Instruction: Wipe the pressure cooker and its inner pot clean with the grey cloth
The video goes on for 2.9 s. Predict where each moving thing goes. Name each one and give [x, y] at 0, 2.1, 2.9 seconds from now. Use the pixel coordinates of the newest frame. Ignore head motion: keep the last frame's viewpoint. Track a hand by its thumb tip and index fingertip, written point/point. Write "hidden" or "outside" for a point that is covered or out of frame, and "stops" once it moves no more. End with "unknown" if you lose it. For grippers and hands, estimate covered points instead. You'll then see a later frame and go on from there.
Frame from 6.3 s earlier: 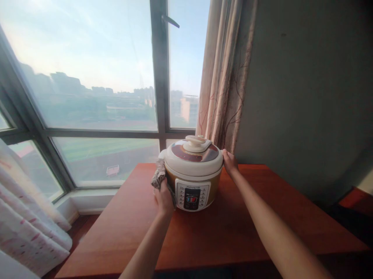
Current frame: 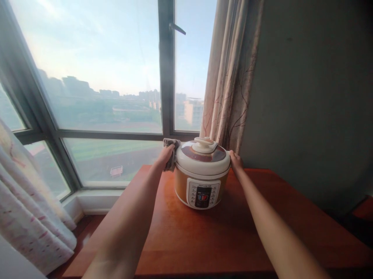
grey patterned cloth: [170, 153] [173, 194] [188, 153]
left hand: [175, 147]/[175, 149] [178, 194]/[179, 189] [188, 161]/[192, 151]

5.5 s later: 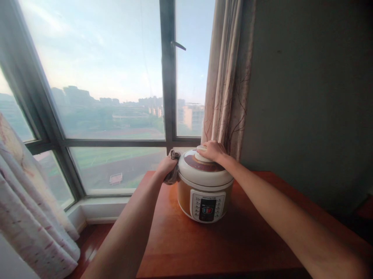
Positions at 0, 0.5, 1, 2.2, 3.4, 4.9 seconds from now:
grey patterned cloth: [173, 168] [173, 169] [172, 167] [172, 167] [182, 163] [184, 148]
gold and white pressure cooker body: [204, 198] [204, 198] [204, 198] [204, 198] [205, 196] [202, 175]
white and brown cooker lid: [205, 164] [209, 159] [253, 163] [262, 212] stops
black-lined inner pot: hidden hidden [204, 166] [204, 166] [205, 166] [203, 154]
left hand: [179, 160]/[177, 163] [179, 161]/[178, 162] [177, 161]/[177, 162] [177, 161]/[177, 162] [192, 164]/[181, 160] [187, 153]/[182, 148]
right hand: [197, 151]/[203, 150] [202, 143]/[207, 143] [246, 144]/[249, 140] [255, 193]/[258, 189] [225, 166]/[227, 166] [216, 154]/[219, 152]

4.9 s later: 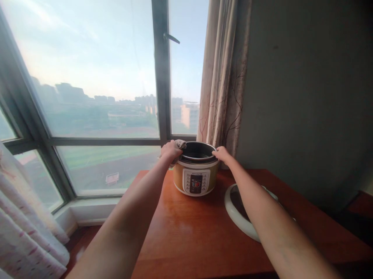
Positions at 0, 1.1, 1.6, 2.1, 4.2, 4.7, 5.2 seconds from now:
grey patterned cloth: [178, 147] [173, 132] [165, 155] [156, 210] hidden [183, 196] [190, 200]
gold and white pressure cooker body: [196, 175] [197, 163] stops
black-lined inner pot: [197, 153] [198, 139] [199, 159] [198, 216] [191, 210] [192, 218] [190, 210]
left hand: [181, 152]/[175, 147] [178, 131]/[171, 128] [168, 158]/[161, 148] [160, 215]/[154, 200] unknown
right hand: [211, 152]/[213, 151] [214, 134]/[213, 133] [226, 159]/[227, 148] [231, 220]/[237, 203] [216, 207]/[215, 197] [215, 206]/[216, 197] [217, 204]/[215, 196]

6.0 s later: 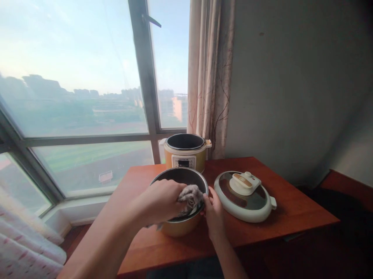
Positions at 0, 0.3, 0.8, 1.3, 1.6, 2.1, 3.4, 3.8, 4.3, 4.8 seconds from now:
grey patterned cloth: [190, 198] [186, 224] [184, 222] [184, 206] [176, 196] [192, 222] [179, 222] [184, 227] [188, 231] [184, 226]
black-lined inner pot: [179, 201] [176, 200] [173, 201] [173, 201] [173, 201] [173, 201] [174, 200] [183, 202] [183, 204] [187, 200]
left hand: [183, 202]/[181, 203] [201, 242]/[200, 219] [185, 235]/[198, 204] [163, 226]/[179, 200] [155, 203]/[165, 189] [179, 260]/[191, 244] [157, 208]/[159, 196] [159, 201]/[167, 187] [156, 194]/[159, 192] [167, 207]/[165, 193]
right hand: [204, 192]/[207, 187] [204, 191]/[202, 187] [204, 212]/[203, 194] [196, 187]/[195, 177] [195, 183]/[194, 174] [211, 213]/[207, 198] [170, 245]/[178, 221] [183, 247]/[187, 227] [190, 249]/[193, 231] [178, 243]/[186, 228]

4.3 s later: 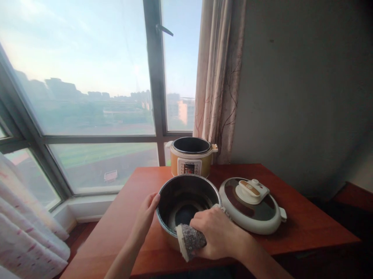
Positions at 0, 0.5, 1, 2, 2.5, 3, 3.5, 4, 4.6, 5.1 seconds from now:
grey patterned cloth: [192, 236] [189, 230] [186, 233] [188, 234] [191, 236] [191, 234] [186, 231] [191, 229] [190, 229] [193, 230]
black-lined inner pot: [188, 208] [192, 204] [193, 206] [194, 205] [192, 206] [192, 206] [196, 206] [194, 203] stops
left hand: [162, 196]/[164, 194] [172, 209]/[170, 195] [167, 200]/[175, 188] [169, 213]/[168, 197] [168, 195]/[175, 184] [173, 213]/[172, 200] [169, 204]/[178, 195] [170, 192]/[175, 182] [174, 209]/[166, 195] [170, 198]/[171, 182]
right hand: [194, 255]/[198, 237] [183, 247]/[190, 232] [184, 253]/[190, 234] [183, 254]/[192, 235] [189, 257]/[196, 235] [189, 252]/[197, 234] [183, 251]/[191, 232] [189, 245]/[197, 228] [186, 243]/[195, 229] [190, 247]/[199, 228]

